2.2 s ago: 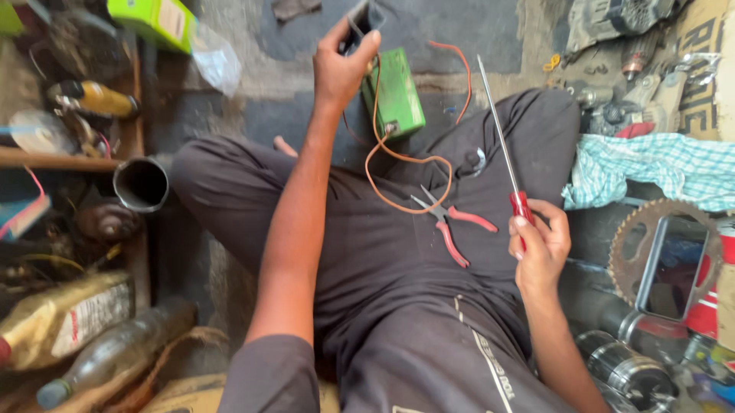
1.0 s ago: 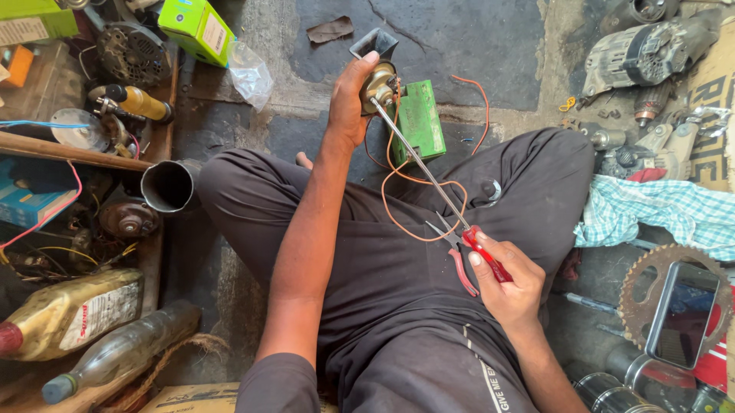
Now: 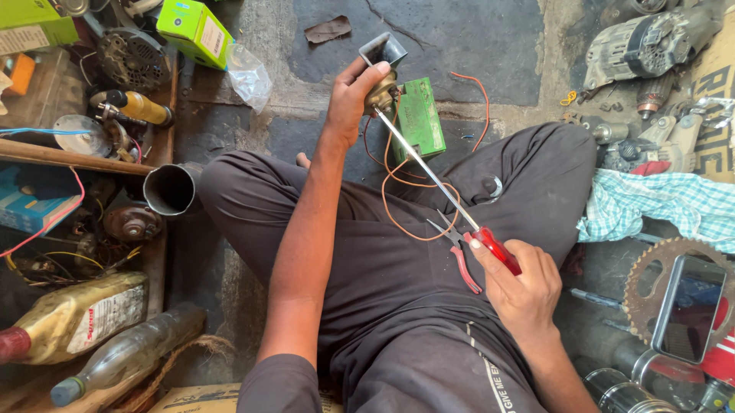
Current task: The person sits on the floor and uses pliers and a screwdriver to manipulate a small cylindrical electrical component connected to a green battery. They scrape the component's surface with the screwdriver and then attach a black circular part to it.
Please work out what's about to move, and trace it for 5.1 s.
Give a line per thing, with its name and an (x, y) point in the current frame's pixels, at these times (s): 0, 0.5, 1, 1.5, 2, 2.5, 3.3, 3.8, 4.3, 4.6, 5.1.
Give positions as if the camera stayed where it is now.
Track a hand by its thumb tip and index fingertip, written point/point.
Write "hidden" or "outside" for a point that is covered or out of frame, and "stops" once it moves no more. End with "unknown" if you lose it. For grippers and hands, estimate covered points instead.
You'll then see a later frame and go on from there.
brass and black snail horn: (381, 76) (386, 76) (382, 62) (390, 63) (390, 63) (383, 57) (382, 62) (391, 60) stops
long red-handled screwdriver: (452, 197) (446, 201) (524, 176) (539, 186) (536, 184) (472, 193) (442, 191) (450, 204) (454, 188) (507, 178) (513, 181)
left hand: (382, 67)/(391, 57) (386, 70)/(393, 59) (391, 59)/(384, 34) (401, 63)/(390, 37) (399, 63)/(391, 37) (382, 50)/(388, 35) (377, 52)/(385, 37) (388, 61)/(395, 45) (398, 63)/(394, 36) (391, 59)/(386, 38) (398, 62)/(392, 40)
right hand: (487, 255)/(475, 242) (472, 261)/(473, 242) (537, 244)/(541, 226) (545, 240)/(550, 224) (544, 237)/(548, 221) (505, 256)/(509, 228) (484, 255)/(481, 229) (495, 243)/(459, 250) (485, 239)/(489, 219) (514, 237)/(529, 214) (519, 237)/(532, 217)

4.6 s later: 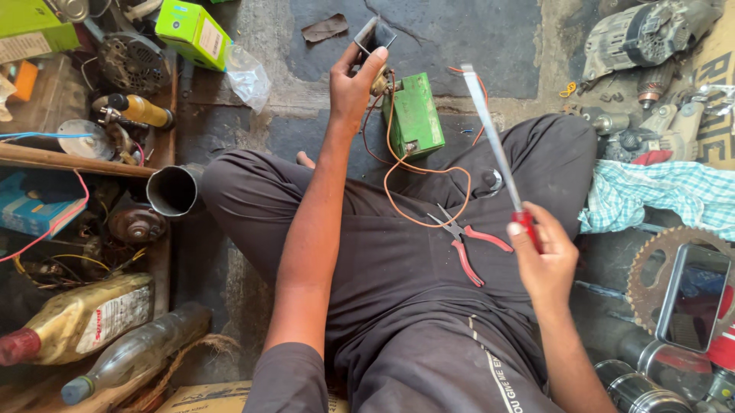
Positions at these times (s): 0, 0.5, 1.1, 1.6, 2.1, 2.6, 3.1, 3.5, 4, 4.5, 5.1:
long red-handled screwdriver: (504, 168) (511, 170) (510, 171) (508, 172) (505, 171) (504, 171) (502, 171) (502, 174) (445, 185) (443, 185) (451, 194)
left hand: (383, 52)/(377, 31) (390, 54)/(384, 33) (388, 56)/(382, 34) (393, 58)/(384, 31) (391, 58)/(380, 27) (391, 58)/(382, 32) (392, 56)/(380, 29) (375, 53)/(370, 30) (365, 47)/(375, 46) (363, 48)/(374, 46) (371, 53)/(379, 41)
right hand: (513, 226)/(527, 203) (518, 227)/(532, 206) (517, 225)/(530, 205) (515, 224)/(528, 204) (514, 221)/(528, 202) (512, 221)/(527, 203) (512, 222)/(526, 203) (514, 225)/(526, 206) (479, 243)/(482, 215) (478, 244)/(480, 216) (501, 230)/(470, 227)

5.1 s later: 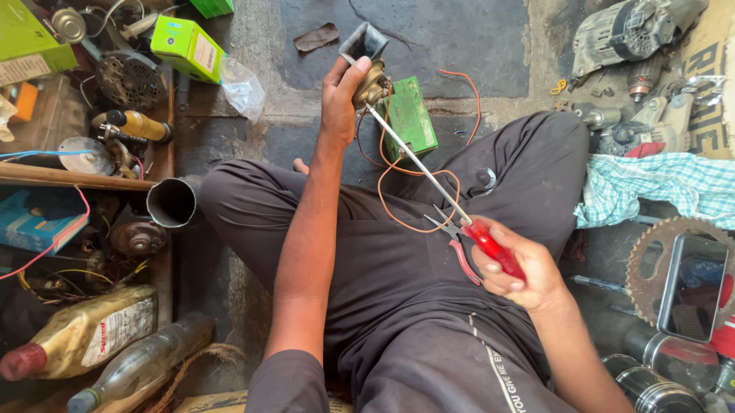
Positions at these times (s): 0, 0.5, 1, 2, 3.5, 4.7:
brass and black snail horn: (367, 69) (368, 69) (366, 71) (373, 68) (347, 106) (332, 105)
long red-handled screwdriver: (447, 196) (434, 200) (475, 177) (529, 174) (470, 104) (470, 104)
left hand: (363, 61)/(371, 49) (364, 65)/(372, 54) (364, 63)/(368, 51) (379, 66)/(374, 47) (329, 74)/(362, 91) (309, 77)/(346, 89)
right hand: (497, 230)/(467, 229) (480, 239)/(452, 236) (506, 234)/(497, 216) (539, 221)/(535, 206) (415, 111)/(416, 96) unknown

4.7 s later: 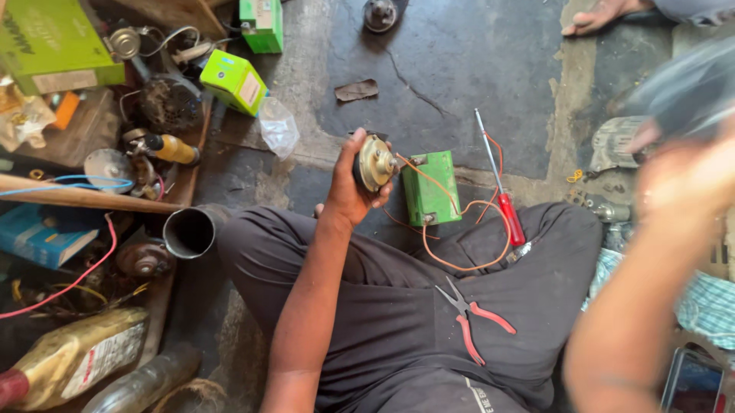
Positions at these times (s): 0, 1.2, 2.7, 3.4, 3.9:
brass and black snail horn: (373, 164) (405, 177) (405, 160) (406, 151) (402, 149)
black snail horn: hidden (420, 216) (454, 156) (447, 144) (436, 135)
left hand: (357, 135)/(389, 150) (384, 155)/(413, 165) (391, 132)/(416, 155) (401, 124)/(413, 145) (395, 126)/(411, 141)

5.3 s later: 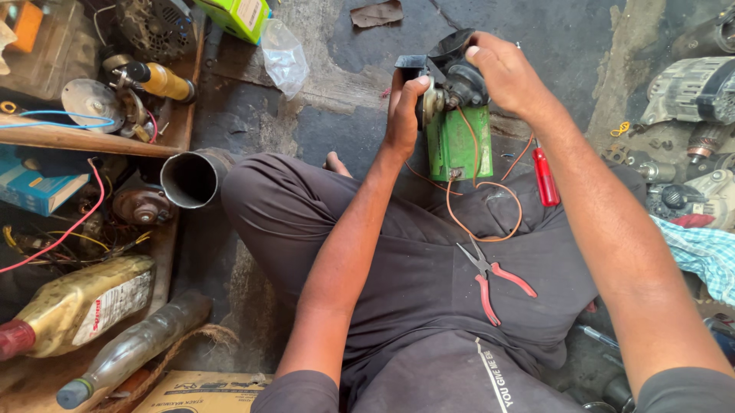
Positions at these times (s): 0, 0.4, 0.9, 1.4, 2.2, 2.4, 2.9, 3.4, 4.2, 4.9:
right hand: (476, 51)/(461, 51) (475, 52)/(461, 53) (476, 54)/(458, 53) (475, 53)/(457, 52) (478, 47)/(457, 51) (480, 45)/(458, 44) (483, 44)/(461, 43) (480, 47)/(462, 46) (477, 53)/(474, 62) (476, 52)/(473, 62)

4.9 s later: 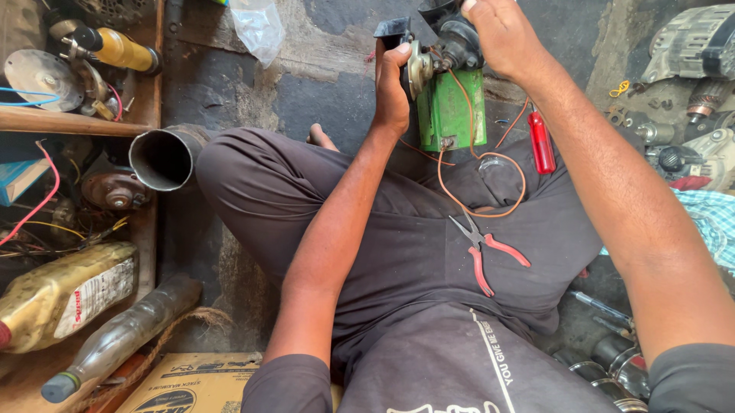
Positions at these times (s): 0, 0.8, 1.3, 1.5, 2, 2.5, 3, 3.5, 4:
right hand: (471, 5)/(469, 17) (474, 2)/(481, 25) (468, 5)/(473, 21) (470, 6)/(472, 14) (470, 6)/outside (473, 3)/outside stops

